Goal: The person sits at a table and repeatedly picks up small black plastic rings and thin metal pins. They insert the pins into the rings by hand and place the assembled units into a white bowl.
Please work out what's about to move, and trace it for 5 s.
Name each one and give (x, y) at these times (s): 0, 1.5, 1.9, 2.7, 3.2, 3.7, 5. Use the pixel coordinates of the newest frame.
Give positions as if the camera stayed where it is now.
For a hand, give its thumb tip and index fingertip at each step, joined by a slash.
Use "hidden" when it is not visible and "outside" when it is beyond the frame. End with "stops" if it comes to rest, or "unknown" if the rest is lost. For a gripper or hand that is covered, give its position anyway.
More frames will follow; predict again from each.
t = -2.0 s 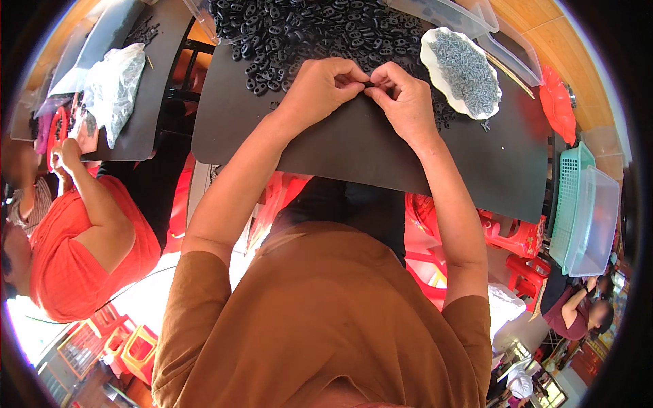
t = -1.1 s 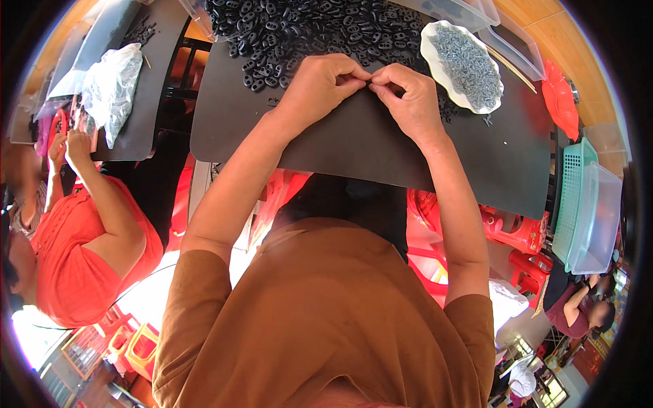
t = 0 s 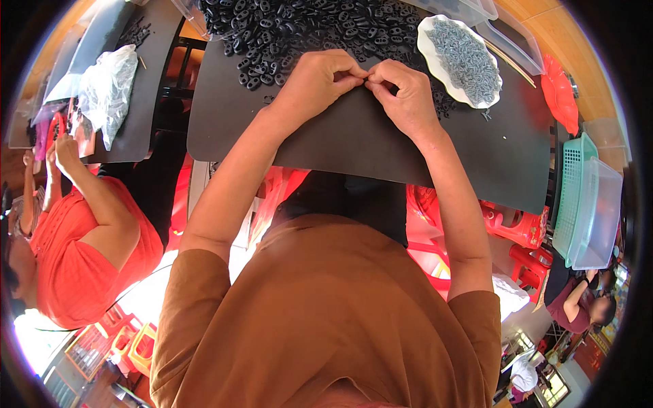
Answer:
left hand: (357, 79)/(363, 73) (366, 50)/(370, 38) (408, 41)/(413, 34) (440, 41)/(446, 40) (436, 33)/(441, 38) (428, 30)/(429, 24) (451, 44)/(446, 47)
right hand: (372, 82)/(377, 82) (392, 75)/(390, 69) (388, 79)/(386, 74) (381, 77)/(368, 60) (382, 73)/(374, 60) (446, 44)/(450, 35) (453, 50)/(453, 46)

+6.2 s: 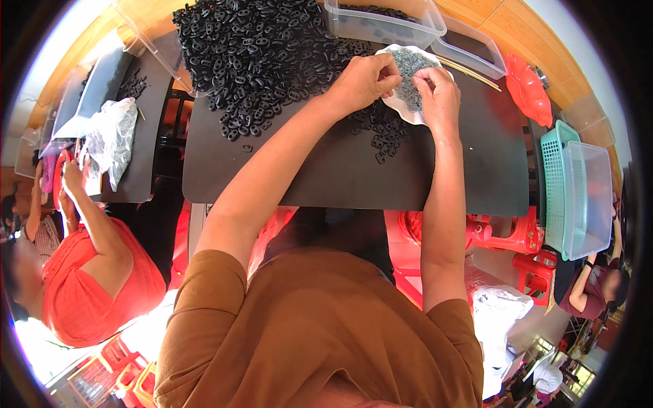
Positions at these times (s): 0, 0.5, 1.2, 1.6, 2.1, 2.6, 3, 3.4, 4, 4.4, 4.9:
black plastic oval ring: hidden hidden hidden (333, 98) (336, 95) (337, 97) (335, 102) (338, 96) (324, 108) (315, 116) (315, 116)
thin metal pin: hidden (396, 78) (355, 93) (350, 93) (349, 94) (348, 97) (345, 103) (350, 95) (347, 101) (344, 103) (326, 116)
left hand: (398, 81)/(393, 81) (346, 96)/(348, 93) (339, 95)/(341, 91) (338, 97)/(340, 88) (337, 100)/(340, 89) (337, 102)/(339, 90) (337, 105)/(341, 91) (338, 98)/(340, 91) (338, 103)/(338, 103) (301, 103)/(300, 93) (263, 113)/(259, 102)
right hand: (414, 78)/(417, 77) (400, 78)/(399, 76) (355, 97)/(357, 89) (350, 95)/(351, 91) (350, 97)/(350, 92) (348, 100)/(348, 96) (345, 104)/(346, 103) (350, 97)/(351, 94) (348, 103)/(350, 100) (348, 103)/(346, 98) (330, 119)/(332, 117)

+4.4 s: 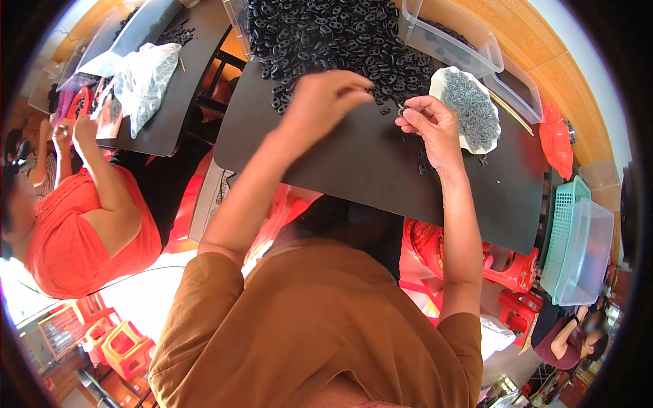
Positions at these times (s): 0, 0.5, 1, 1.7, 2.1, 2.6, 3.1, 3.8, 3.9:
black plastic oval ring: hidden hidden (358, 98) (379, 113) (379, 112) (380, 108) (380, 109) (380, 119) (380, 119)
thin metal pin: (401, 108) (382, 116) (382, 113) (386, 112) (384, 114) (382, 115) (381, 115) hidden hidden
left hand: (363, 97)/(364, 87) (318, 96)/(317, 83) (355, 107)/(355, 94) (372, 115)/(375, 105) (372, 113)/(376, 103) (372, 110)/(375, 100) (372, 112)/(376, 103) (373, 120)/(375, 113) (373, 120)/(375, 113)
right hand: (405, 110)/(404, 105) (385, 120)/(388, 119) (384, 119)/(387, 116) (388, 116)/(388, 111) (386, 117)/(386, 114) (383, 119)/(388, 115) (383, 119)/(388, 116) (381, 125)/(387, 117) (381, 126)/(388, 118)

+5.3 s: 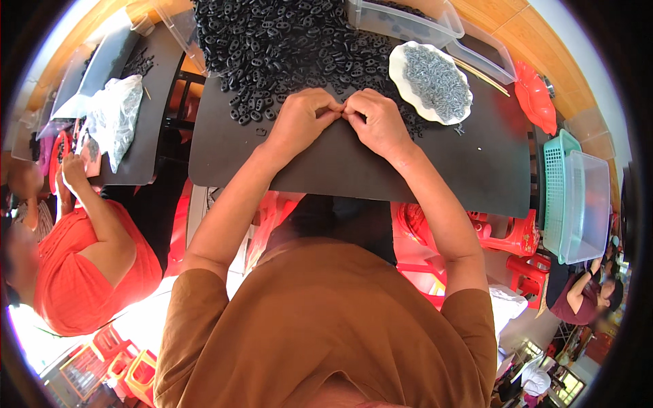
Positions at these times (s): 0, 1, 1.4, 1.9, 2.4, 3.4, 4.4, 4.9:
black plastic oval ring: hidden (371, 126) hidden hidden hidden (352, 97) (348, 101) (349, 95)
thin metal pin: hidden hidden hidden hidden (445, 187) (355, 89) (349, 99) (351, 94)
left hand: (334, 113)/(338, 106) (341, 117)/(344, 111) (370, 127)/(371, 115) (363, 124)/(362, 119) (358, 121)/(365, 113) (345, 101)/(346, 94) (346, 107)/(343, 98) (346, 99)/(343, 96)
right hand: (347, 113)/(352, 113) (462, 130)/(470, 124) (456, 132)/(459, 130) (458, 130)/(461, 131) (450, 179)/(454, 180) (359, 86)/(357, 85) (353, 102)/(352, 100) (355, 97)/(353, 91)

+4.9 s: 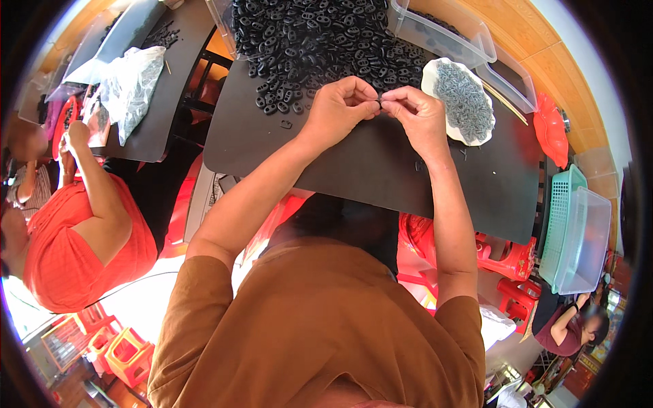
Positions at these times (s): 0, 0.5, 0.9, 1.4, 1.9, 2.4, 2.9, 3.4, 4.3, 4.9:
left hand: (376, 104)/(373, 100) (375, 98)/(374, 94) (359, 75)/(360, 68) (362, 68)/(368, 61) (364, 90)/(370, 81) (368, 91)/(372, 84) (362, 84)/(374, 76) (371, 93)/(376, 86) (374, 102)/(379, 88) (366, 85)/(371, 79)

